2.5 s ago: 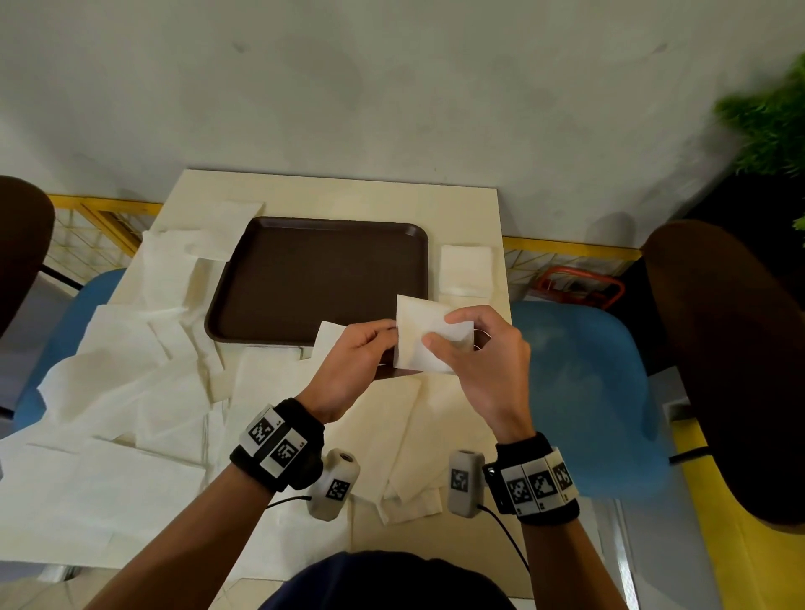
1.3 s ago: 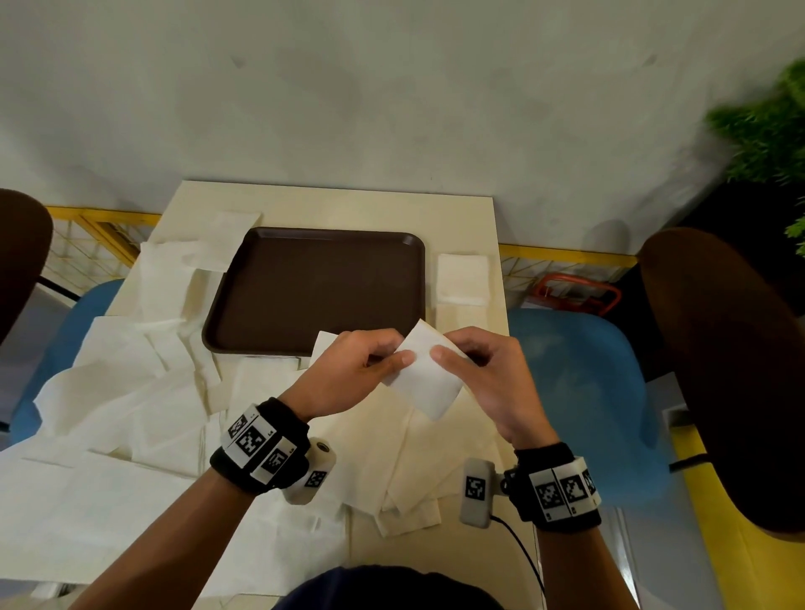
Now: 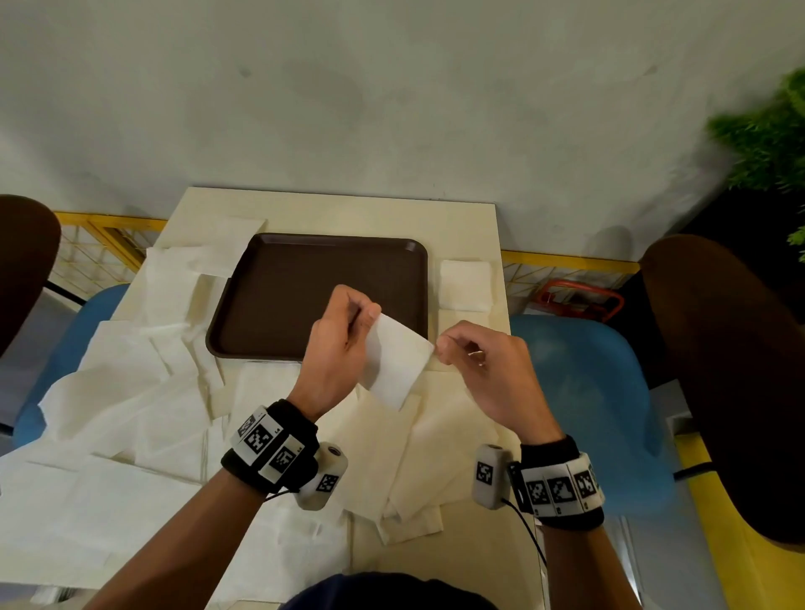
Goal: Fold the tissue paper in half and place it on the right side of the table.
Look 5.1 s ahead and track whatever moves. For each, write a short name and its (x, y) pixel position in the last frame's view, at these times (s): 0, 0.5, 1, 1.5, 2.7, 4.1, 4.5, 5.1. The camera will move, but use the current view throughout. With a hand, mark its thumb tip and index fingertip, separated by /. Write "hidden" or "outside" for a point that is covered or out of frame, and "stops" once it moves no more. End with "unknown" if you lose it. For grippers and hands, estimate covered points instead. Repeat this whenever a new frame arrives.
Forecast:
white tissue paper: (396, 360) (416, 346) (459, 327) (470, 320) (468, 326) stops
white tissue paper: (434, 447) (434, 447) (434, 447) (434, 447) (441, 453) (442, 375) (438, 373) (436, 371)
left hand: (373, 308)/(367, 317) (389, 304)/(376, 322) (434, 329)/(429, 332) (447, 324)/(440, 315) (448, 417)/(443, 415) (405, 366)/(425, 369) (405, 360)/(434, 364) (413, 346)/(434, 353)
right hand: (444, 343)/(442, 358) (429, 354)/(429, 352) (477, 336)/(478, 342) (488, 332)/(491, 336) (465, 415)/(471, 420) (456, 362)/(480, 345) (451, 353)/(479, 342) (449, 356)/(472, 344)

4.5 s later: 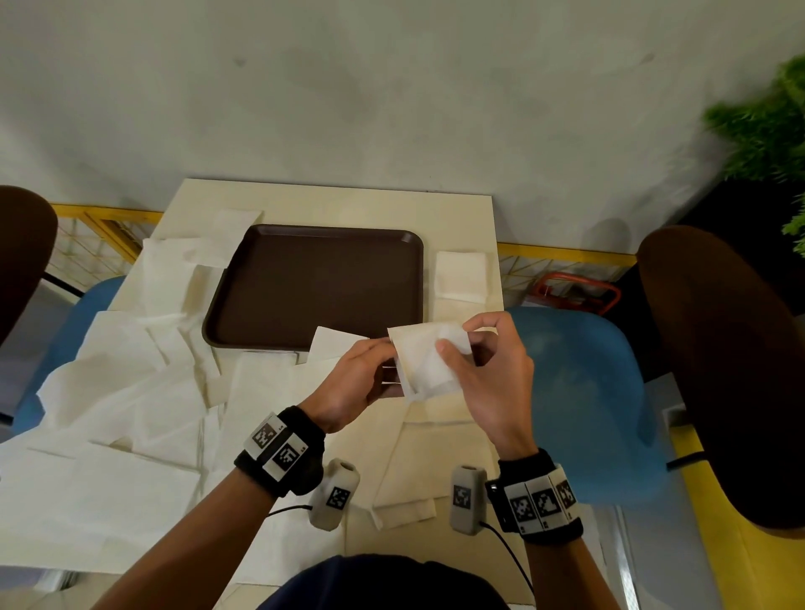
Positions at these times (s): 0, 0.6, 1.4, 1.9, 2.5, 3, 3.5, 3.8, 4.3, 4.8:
white tissue paper: (429, 360) (428, 358) (435, 379) (446, 370) (433, 379) (431, 348) (462, 314) (468, 307) (468, 305) (463, 310)
left hand: (398, 348)/(427, 351) (406, 334)/(426, 341) (404, 355)/(407, 369) (407, 338)/(411, 351) (429, 323)/(417, 336) (414, 303)/(406, 318) (435, 292)/(426, 299) (442, 313)/(440, 304) (444, 315)/(442, 304) (424, 365)/(423, 356)
right hand: (443, 341)/(470, 330) (440, 343)/(463, 331) (448, 346)/(459, 359) (458, 335)/(465, 348) (439, 342)/(441, 357) (464, 330)/(470, 324) (468, 341)/(468, 349) (484, 328)/(480, 335) (483, 325)/(488, 335) (479, 363)/(494, 367)

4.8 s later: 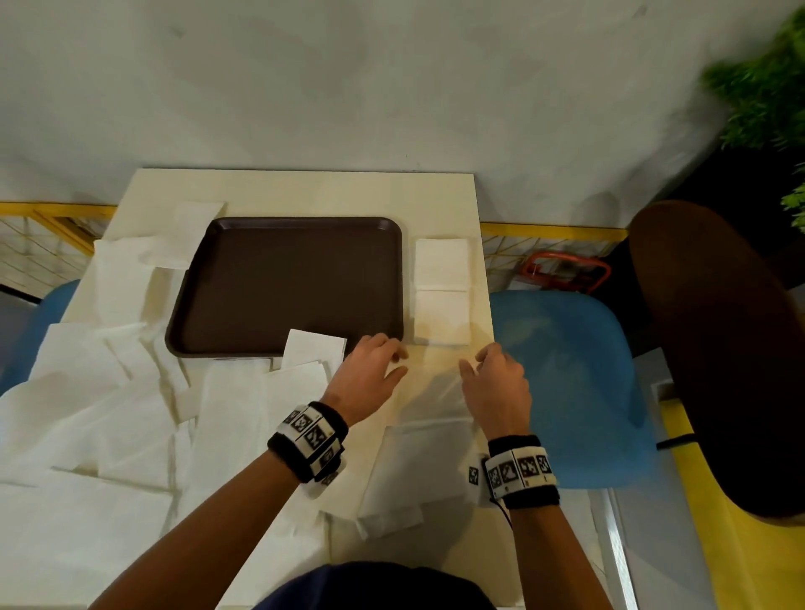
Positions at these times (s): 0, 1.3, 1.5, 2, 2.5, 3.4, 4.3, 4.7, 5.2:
white tissue paper: (424, 443) (392, 354) (386, 364) (391, 359) (387, 360) (397, 361) stops
left hand: (405, 366)/(404, 357) (336, 337)/(359, 343) (362, 360)/(379, 355) (377, 351)/(382, 339) (367, 348)/(339, 304) (365, 347)/(376, 341) (360, 342)/(389, 339) (353, 332)/(387, 337) (379, 343)/(388, 331)
right hand: (463, 361)/(479, 363) (431, 339)/(433, 329) (411, 335)/(449, 304) (412, 346)/(410, 346) (418, 353)/(416, 347) (417, 347)/(421, 332) (406, 348)/(418, 340) stops

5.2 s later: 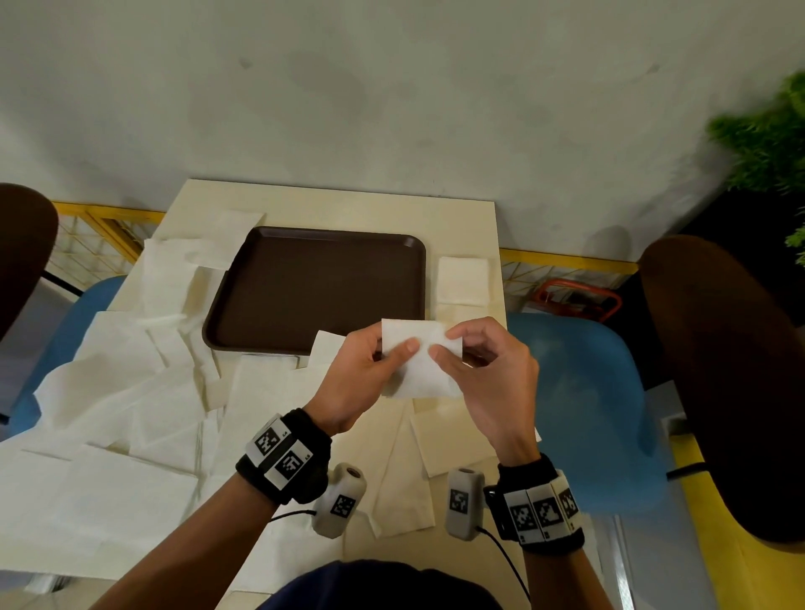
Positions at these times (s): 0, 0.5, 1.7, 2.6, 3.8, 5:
white tissue paper: (421, 357) (428, 362) (470, 317) (470, 313) (464, 320) (464, 320)
white tissue paper: (454, 436) (454, 436) (454, 436) (454, 436) (471, 426) (419, 370)
left hand: (410, 339)/(417, 331) (416, 343)/(425, 339) (450, 308)/(424, 312) (445, 335)/(443, 315) (446, 437)/(445, 405) (416, 351)/(422, 347)
right hand: (435, 346)/(453, 337) (455, 335)/(454, 342) (488, 338)/(506, 340) (487, 335)/(481, 319) (508, 408)/(511, 412) (456, 369)/(456, 353)

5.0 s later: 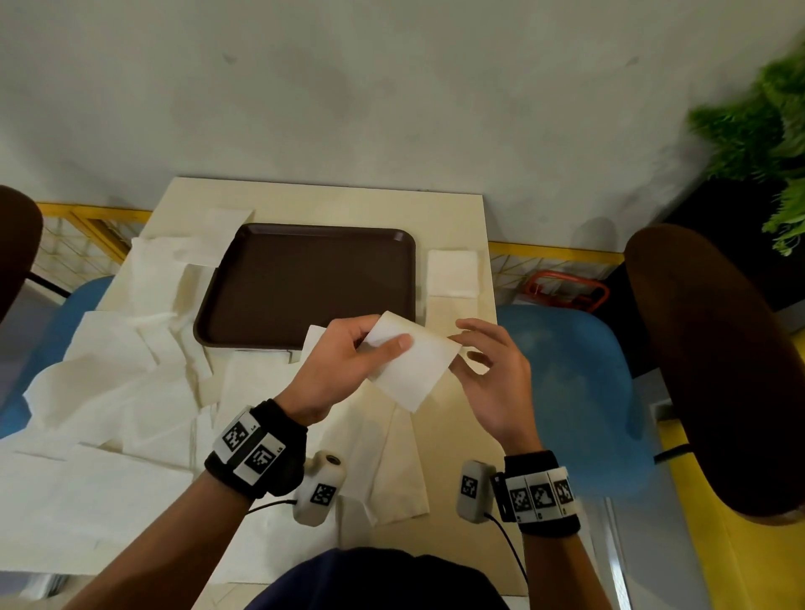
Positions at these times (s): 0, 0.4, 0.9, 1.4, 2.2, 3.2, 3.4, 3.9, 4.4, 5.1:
white tissue paper: (410, 360) (420, 345) (415, 334) (414, 333) (412, 332) (404, 367) (408, 362) (417, 334) (449, 317) (454, 321)
left hand: (405, 339)/(411, 336) (407, 331)/(411, 337) (408, 319)/(407, 318) (411, 321)/(403, 315) (400, 317)/(380, 297) (401, 330)/(402, 326) (395, 315)/(403, 316) (397, 293)/(403, 288) (439, 324)/(438, 300) (437, 327)/(439, 304)
right hand: (446, 358)/(446, 341) (446, 343)/(440, 335) (440, 341)/(435, 327) (437, 339)/(434, 322) (429, 337)/(434, 329) (439, 340)/(443, 351) (443, 336)/(458, 354) (445, 337)/(459, 338) (462, 327)/(467, 317) (471, 340)/(472, 321)

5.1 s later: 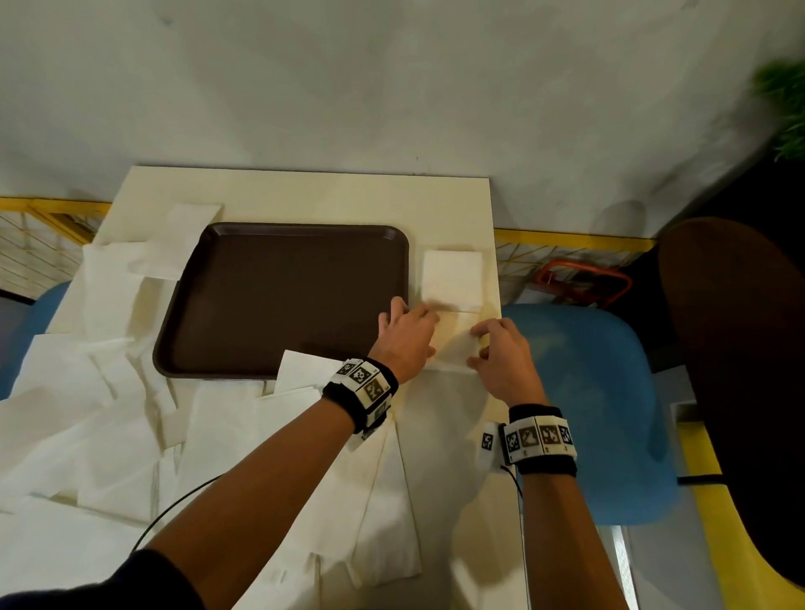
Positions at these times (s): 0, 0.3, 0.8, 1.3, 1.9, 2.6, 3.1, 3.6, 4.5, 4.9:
white tissue paper: (345, 493) (345, 493) (345, 493) (330, 489) (266, 494) (211, 501) (213, 475) (239, 464) (322, 455) (388, 416)
left hand: (432, 348)/(435, 320) (429, 352)/(434, 317) (304, 438)/(298, 426) (300, 498)/(289, 454) (275, 472)/(244, 499) (247, 458)/(250, 408) (214, 418)/(248, 409) (217, 419)/(269, 409) (340, 393)/(317, 429) (392, 356)/(378, 388)
right hand: (473, 362)/(474, 338) (475, 365)/(480, 336) (370, 435)/(387, 412) (347, 447)/(374, 409) (313, 434)/(325, 432) (258, 465)/(250, 446) (267, 429)/(288, 424) (281, 427)/(300, 426) (332, 393)/(348, 387) (398, 352)/(403, 368)

